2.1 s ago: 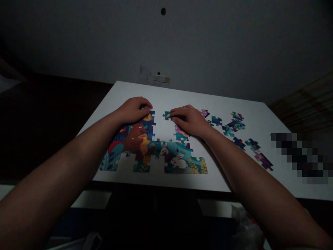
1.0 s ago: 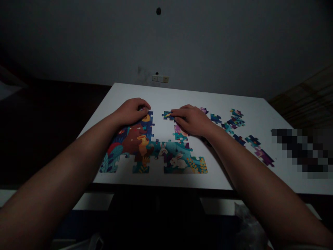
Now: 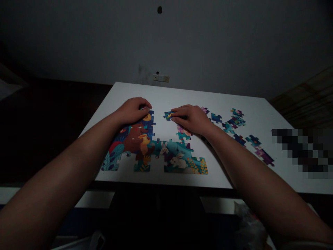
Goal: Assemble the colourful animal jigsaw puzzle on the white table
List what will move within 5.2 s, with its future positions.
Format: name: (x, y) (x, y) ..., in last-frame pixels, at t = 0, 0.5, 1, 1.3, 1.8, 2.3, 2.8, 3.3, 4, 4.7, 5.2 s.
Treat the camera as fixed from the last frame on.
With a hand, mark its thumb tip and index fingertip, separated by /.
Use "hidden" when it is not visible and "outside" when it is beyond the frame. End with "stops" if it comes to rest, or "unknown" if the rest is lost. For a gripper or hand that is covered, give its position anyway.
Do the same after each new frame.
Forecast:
dark blue puzzle piece with yellow streak: hidden (178, 109) (179, 115) (179, 115) (179, 114) (177, 115) (179, 116) (181, 115) (187, 114) (190, 114) (191, 114)
pink owl puzzle piece with yellow back: (182, 129) (182, 129) (182, 129) (182, 129) (182, 129) (182, 129) (182, 129) (182, 129) (182, 129) (187, 125) (187, 125)
left hand: (148, 112)/(151, 110) (148, 112)/(151, 110) (148, 112)/(151, 110) (148, 112)/(151, 110) (150, 111)/(151, 107) (178, 145)/(181, 138) (178, 149)/(182, 140) (179, 149)/(183, 143) (178, 148)/(182, 144) (177, 149)/(183, 144) (177, 148)/(180, 147)
right hand: (173, 119)/(167, 117) (180, 115)/(171, 107) (175, 121)/(171, 116) (177, 120)/(172, 116) (176, 119)/(171, 112) (177, 118)/(171, 113) (176, 120)/(172, 116) (177, 120)/(174, 112) (183, 123)/(177, 110) (186, 132)/(178, 112) (185, 131)/(176, 112)

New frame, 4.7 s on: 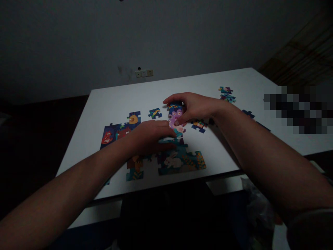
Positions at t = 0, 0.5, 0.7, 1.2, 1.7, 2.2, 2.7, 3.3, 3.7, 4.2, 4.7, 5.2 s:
dark blue puzzle piece with yellow streak: (175, 106) (176, 105) (174, 108) (171, 112) (170, 119) (168, 114) hidden hidden hidden (184, 108) (170, 113) (171, 114)
pink owl puzzle piece with yellow back: (176, 117) (176, 117) (175, 119) (175, 121) (174, 125) (181, 131) (182, 131) (175, 120) (172, 121) (174, 124) stops
left hand: (170, 144)/(176, 138) (170, 144)/(174, 142) (170, 145)/(167, 143) (171, 144)/(175, 141) (169, 142)/(173, 143) (168, 143)/(174, 139) (170, 140)/(171, 138) (169, 139)/(170, 139) (170, 139)/(170, 140) (169, 139)/(174, 135) stops
right hand: (176, 125)/(163, 107) (174, 125)/(160, 107) (176, 128)/(161, 112) (176, 130)/(161, 116) (168, 114)/(169, 121) (168, 116)/(162, 106) (192, 139)/(178, 129) (174, 122)/(171, 121) (172, 121)/(164, 117) (172, 103)/(171, 110) (163, 108)/(161, 105) (166, 108)/(161, 108)

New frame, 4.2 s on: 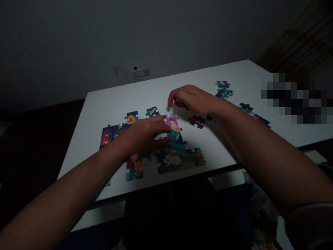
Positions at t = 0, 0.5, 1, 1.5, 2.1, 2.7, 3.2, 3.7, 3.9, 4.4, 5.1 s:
dark blue puzzle piece with yellow streak: (181, 105) (167, 111) (169, 112) (168, 112) (168, 107) (167, 109) stops
left hand: (167, 137)/(172, 133) (166, 136)/(171, 132) (166, 136)/(171, 132) (166, 136)/(172, 132) (164, 135)/(172, 131) (164, 136)/(172, 133) (148, 116)/(147, 107) (156, 118)/(150, 114) (156, 117)/(151, 113) (153, 117)/(152, 111) (156, 113)/(155, 111)
right hand: (168, 100)/(168, 108) (159, 106)/(158, 103) (164, 106)/(158, 106) (163, 107)/(157, 108) (166, 110)/(165, 105) (169, 113)/(164, 108) unknown

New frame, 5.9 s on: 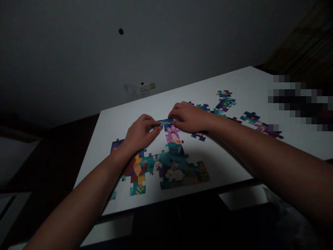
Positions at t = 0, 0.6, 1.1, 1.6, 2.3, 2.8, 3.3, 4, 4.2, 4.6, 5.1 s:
pink and purple puzzle piece: (188, 106) (188, 106) (188, 106) (188, 106) (188, 106) (186, 108) (187, 109) (167, 127) stops
left hand: (161, 128)/(160, 125) (161, 129)/(161, 126) (160, 127)/(162, 127) (162, 129)/(163, 123) (151, 122)/(151, 119) (141, 121)/(143, 121) (145, 126)/(146, 122) (146, 126)/(146, 121) stops
right hand: (172, 122)/(168, 119) (173, 122)/(167, 120) (171, 123)/(166, 120) (173, 122)/(167, 119) (202, 96)/(202, 97) (185, 109)/(188, 106) (184, 112)/(185, 105) (166, 125)/(165, 120) (166, 127)/(167, 121) (168, 128)/(169, 124) (168, 126)/(169, 126)

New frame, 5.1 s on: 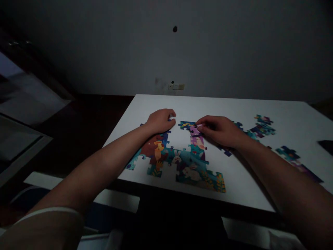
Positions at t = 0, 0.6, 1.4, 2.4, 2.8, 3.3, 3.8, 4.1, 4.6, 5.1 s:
left hand: (173, 121)/(175, 117) (173, 121)/(174, 117) (181, 129)/(184, 129) (168, 103)/(167, 108) outside/(211, 248) (187, 121)/(186, 124) (189, 130)/(191, 127) (188, 132)/(187, 132) (189, 132)/(187, 134) (194, 142)/(197, 142)

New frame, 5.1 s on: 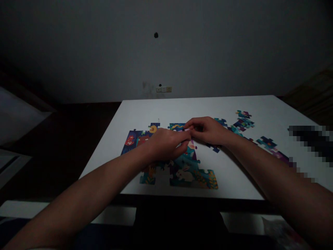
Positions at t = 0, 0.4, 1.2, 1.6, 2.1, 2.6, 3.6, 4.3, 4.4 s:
pink and purple puzzle piece: (188, 133) (185, 134) (187, 126) (187, 127) (198, 144) (189, 136) (185, 136) (184, 131) (183, 131)
left hand: (185, 144)/(188, 143) (188, 167)/(184, 168) (201, 195)/(192, 190) (199, 192)/(192, 186) (200, 188)/(191, 181) (187, 158)/(180, 158) (183, 135)/(177, 140) (180, 128)/(174, 135) (179, 129)/(174, 135)
right hand: (186, 134)/(184, 132) (187, 133)/(184, 131) (186, 128)/(188, 128) (187, 128)/(189, 128) (202, 150)/(204, 148) (191, 140)/(194, 140) (186, 142)/(184, 138) (236, 189)/(233, 187) (242, 202)/(242, 198)

